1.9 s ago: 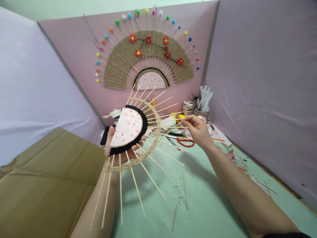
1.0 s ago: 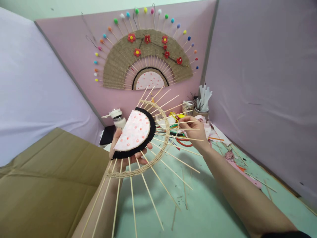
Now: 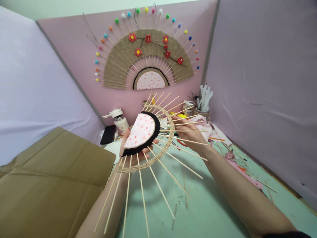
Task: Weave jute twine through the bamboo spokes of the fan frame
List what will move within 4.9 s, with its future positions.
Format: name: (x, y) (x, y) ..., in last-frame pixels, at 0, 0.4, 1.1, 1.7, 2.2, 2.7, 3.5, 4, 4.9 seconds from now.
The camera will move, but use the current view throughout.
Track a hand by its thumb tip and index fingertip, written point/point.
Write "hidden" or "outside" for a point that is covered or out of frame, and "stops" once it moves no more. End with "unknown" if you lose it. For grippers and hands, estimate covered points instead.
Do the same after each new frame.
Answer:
bamboo-spoke fan frame with pink dotted hub: (150, 141) (151, 148) (148, 143) (165, 122) (153, 127) (141, 123) (119, 121) (119, 121) (134, 124)
long strand of jute twine: (173, 119) (175, 122) hidden hidden hidden (164, 135) (157, 139) (162, 136) (168, 130)
left hand: (130, 129)/(151, 129) (130, 131)/(154, 133) (127, 130)/(144, 128) (153, 140)/(157, 126) (146, 132)/(153, 123) (136, 129)/(143, 121) (125, 126)/(124, 116) (124, 126)/(124, 115) (124, 131)/(133, 124)
right hand: (176, 127)/(171, 119) (176, 130)/(173, 122) (173, 128)/(167, 128) (181, 121)/(177, 120) (170, 131)/(167, 123) (166, 137)/(165, 128) (164, 149)/(162, 153) (164, 135)/(166, 143) (170, 129)/(172, 135)

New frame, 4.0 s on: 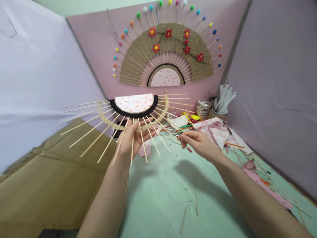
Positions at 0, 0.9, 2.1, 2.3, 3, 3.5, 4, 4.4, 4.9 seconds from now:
bamboo-spoke fan frame with pink dotted hub: (135, 116) (150, 120) (127, 117) (133, 117) (161, 126) (151, 121) (153, 150) (162, 183) (169, 189)
long strand of jute twine: (176, 136) (184, 130) (185, 126) (184, 127) (196, 128) (186, 129) (188, 133) (191, 144) (196, 159)
left hand: (140, 122)/(140, 110) (140, 127)/(149, 120) (137, 128)/(134, 108) (139, 129)/(141, 110) (149, 133)/(158, 127) (136, 127)/(148, 122) (142, 164)/(151, 152) (152, 201)/(158, 180) (127, 225)/(138, 227)
right hand: (179, 135)/(180, 143) (187, 129)/(187, 135) (192, 126)/(196, 120) (189, 126)/(191, 124) (194, 123)/(192, 124) (184, 132)/(183, 133) (185, 132)/(183, 134) (191, 138)/(190, 141) (200, 156)/(197, 155)

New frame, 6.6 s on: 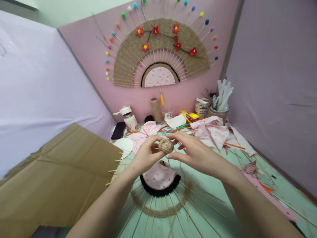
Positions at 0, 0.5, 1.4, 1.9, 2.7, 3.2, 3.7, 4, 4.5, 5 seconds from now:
ball of jute twine: (166, 146) (167, 148) (161, 151) (163, 146) (174, 130) (202, 112) (168, 138) (158, 147) (153, 142) (159, 148)
left hand: (168, 152)/(166, 142) (162, 151)/(164, 145) (158, 147)/(157, 144) (159, 146)/(155, 142) (156, 144)/(153, 140) (157, 145)/(153, 137) (158, 147)/(156, 137) (161, 153)/(159, 140) (153, 142)/(151, 140) (155, 142)/(163, 145)
right hand: (170, 154)/(165, 139) (168, 152)/(165, 147) (167, 153)/(155, 145) (163, 155)/(161, 143) (175, 131)/(175, 127) (201, 115)/(208, 109) (174, 141)/(165, 134) (168, 150)/(154, 142) (160, 154)/(160, 142) (160, 153)/(158, 144)

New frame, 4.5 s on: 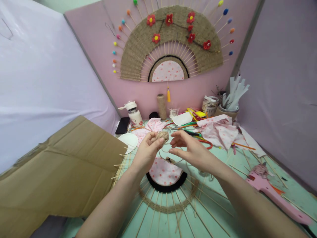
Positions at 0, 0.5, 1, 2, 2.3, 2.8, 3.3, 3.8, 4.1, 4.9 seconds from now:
bamboo-spoke fan frame with pink dotted hub: (164, 189) (164, 189) (164, 189) (164, 189) (164, 189) (164, 189) (164, 189) (164, 189) (166, 188) (170, 169)
ball of jute twine: (163, 137) (169, 144) (170, 142) (168, 151) (158, 139) (139, 120) (146, 117) hidden hidden hidden
small bundle of jute twine: hidden hidden hidden hidden (183, 143) (211, 127) (211, 127) (206, 132) (206, 145) hidden
left hand: (164, 138)/(161, 135) (165, 138)/(173, 141) (168, 143)/(166, 140) (164, 150)/(164, 146) (158, 139)/(157, 137) (138, 123)/(139, 120) (145, 108)/(146, 108) (150, 142)/(149, 137) (140, 162)/(137, 154) (126, 159)/(123, 151)
right hand: (170, 150)/(170, 138) (170, 148)/(168, 139) (169, 148)/(170, 139) (175, 150)/(176, 152) (186, 140)/(180, 139) (215, 125)/(212, 124) (213, 124)/(212, 123) (202, 133)/(202, 125) (178, 169)/(175, 163) (177, 150)/(180, 149)

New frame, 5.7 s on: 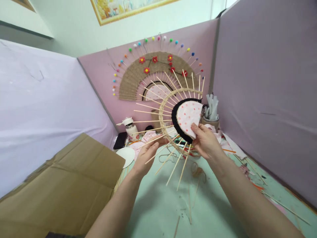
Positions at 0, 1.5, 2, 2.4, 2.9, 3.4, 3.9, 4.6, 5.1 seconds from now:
bamboo-spoke fan frame with pink dotted hub: (175, 119) (184, 115) (196, 108) (199, 106) (200, 105) (200, 106) (201, 106) stops
long strand of jute twine: (164, 152) (156, 140) (149, 136) (147, 134) (150, 137) (164, 148) (152, 152) (175, 152) (163, 152)
left hand: (159, 142)/(164, 136) (152, 138)/(155, 136) (143, 136)/(146, 136) (142, 136)/(143, 138) (146, 141)/(149, 139) (163, 146)/(166, 146) (150, 149)/(155, 146) (171, 154)/(178, 150) (163, 147)/(164, 152)
right hand: (190, 122)/(193, 122) (184, 127)/(188, 125) (193, 123)/(198, 119) (194, 122)/(198, 118) (195, 121)/(199, 117) (193, 121)/(197, 121) (194, 121)/(197, 120) (192, 121)/(197, 121) (195, 121)/(198, 120)

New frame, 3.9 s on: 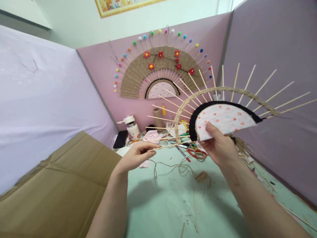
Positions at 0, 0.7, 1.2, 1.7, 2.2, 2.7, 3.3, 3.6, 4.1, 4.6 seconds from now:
bamboo-spoke fan frame with pink dotted hub: (219, 107) (219, 107) (221, 107) (212, 110) (202, 113) (214, 111) (220, 111) (219, 110) (197, 118) (199, 118)
long strand of jute twine: (157, 153) (182, 154) (169, 154) (181, 166) (161, 160) (157, 156) (155, 152) (153, 143) (162, 152) (166, 153)
left hand: (156, 151)/(160, 148) (180, 158)/(187, 154) (169, 149)/(170, 155) (183, 162)/(183, 167) (167, 149)/(162, 153) (156, 141)/(156, 143) (154, 139)/(151, 141) (153, 139)/(151, 141) (165, 144)/(162, 147) (171, 147)/(169, 143)
right hand: (205, 123)/(208, 122) (205, 123)/(208, 122) (208, 122)/(209, 121) (200, 126)/(203, 125) (193, 131)/(196, 131) (198, 128)/(201, 127) (202, 125)/(205, 126) (201, 126)/(203, 127) (188, 133)/(190, 133) (190, 131)/(193, 131)

